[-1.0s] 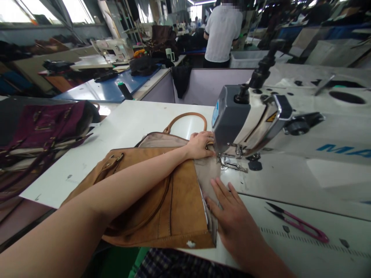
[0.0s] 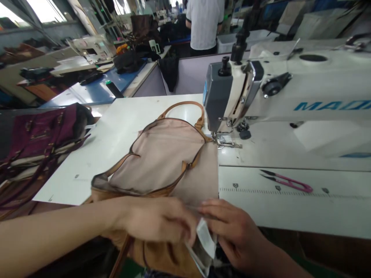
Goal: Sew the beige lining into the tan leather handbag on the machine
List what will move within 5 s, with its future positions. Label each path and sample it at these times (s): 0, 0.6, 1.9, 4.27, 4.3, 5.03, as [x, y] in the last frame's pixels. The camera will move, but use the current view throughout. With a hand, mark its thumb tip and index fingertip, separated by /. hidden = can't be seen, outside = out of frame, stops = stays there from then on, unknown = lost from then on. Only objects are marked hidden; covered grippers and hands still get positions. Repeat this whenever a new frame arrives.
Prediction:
tan leather handbag with beige lining: [162, 184] [159, 191] [163, 185] [168, 144] [169, 142] [158, 161]
left hand: [190, 225]/[193, 233] [193, 223]/[199, 215] [199, 198]/[210, 190] unknown
right hand: [217, 227]/[197, 224] [231, 218]/[222, 202] [222, 231]/[207, 222] [220, 156]/[208, 151] [221, 156]/[209, 151] [215, 189]/[206, 190]

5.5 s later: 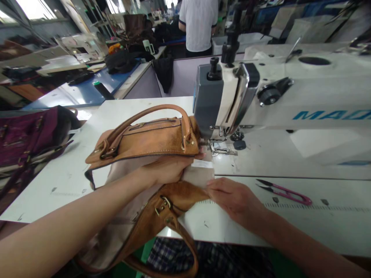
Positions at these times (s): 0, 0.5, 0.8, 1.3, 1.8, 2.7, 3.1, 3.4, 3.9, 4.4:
left hand: [182, 167]/[204, 156] [182, 156]/[187, 155] [202, 228]/[191, 204] [185, 215]/[189, 215] [164, 227]/[181, 222] [211, 199]/[215, 191] [198, 174]/[208, 159] [200, 173]/[209, 156] [200, 169]/[210, 153] [202, 245]/[206, 187]
right hand: [212, 194]/[205, 198] [208, 185]/[201, 184] [211, 192]/[204, 189] [215, 203]/[208, 207] [225, 202]/[212, 197] [216, 226]/[205, 230] [215, 223]/[206, 231] [223, 219]/[211, 226] [220, 210]/[209, 211] [216, 210]/[204, 207]

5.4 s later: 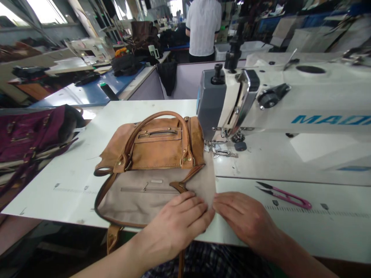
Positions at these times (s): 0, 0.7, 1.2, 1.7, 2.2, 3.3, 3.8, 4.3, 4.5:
tan leather handbag with beige lining: [157, 170] [159, 155] [161, 140] [163, 138] [162, 143] [156, 163] [159, 160] [161, 153] [161, 153]
left hand: [200, 224]/[215, 213] [195, 190]/[208, 183] [200, 163]/[207, 157] [200, 156]/[208, 152] [199, 166]/[208, 162] [194, 200]/[205, 192] [198, 192]/[208, 183] [201, 182]/[211, 174] [200, 182]/[211, 175]
right hand: [224, 210]/[213, 210] [221, 186]/[205, 181] [217, 177]/[207, 164] [221, 176]/[210, 167] [223, 175]/[212, 168] [226, 175]/[213, 175] [222, 176]/[208, 170] [224, 175]/[210, 166] [225, 177]/[210, 172]

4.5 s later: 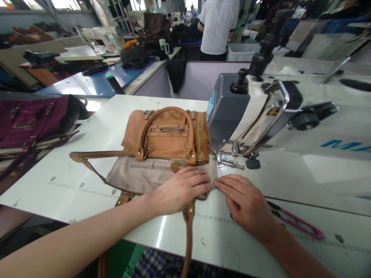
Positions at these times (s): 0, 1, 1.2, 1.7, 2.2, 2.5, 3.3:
tan leather handbag with beige lining: [162, 157] [166, 139] [166, 136] [143, 145] [27, 140] outside outside
left hand: [201, 194]/[215, 187] [206, 161]/[213, 159] [205, 159]/[214, 157] [128, 154]/[134, 149] unknown
right hand: [229, 192]/[214, 184] [228, 189]/[215, 175] [228, 190]/[216, 176] [228, 190]/[215, 177] stops

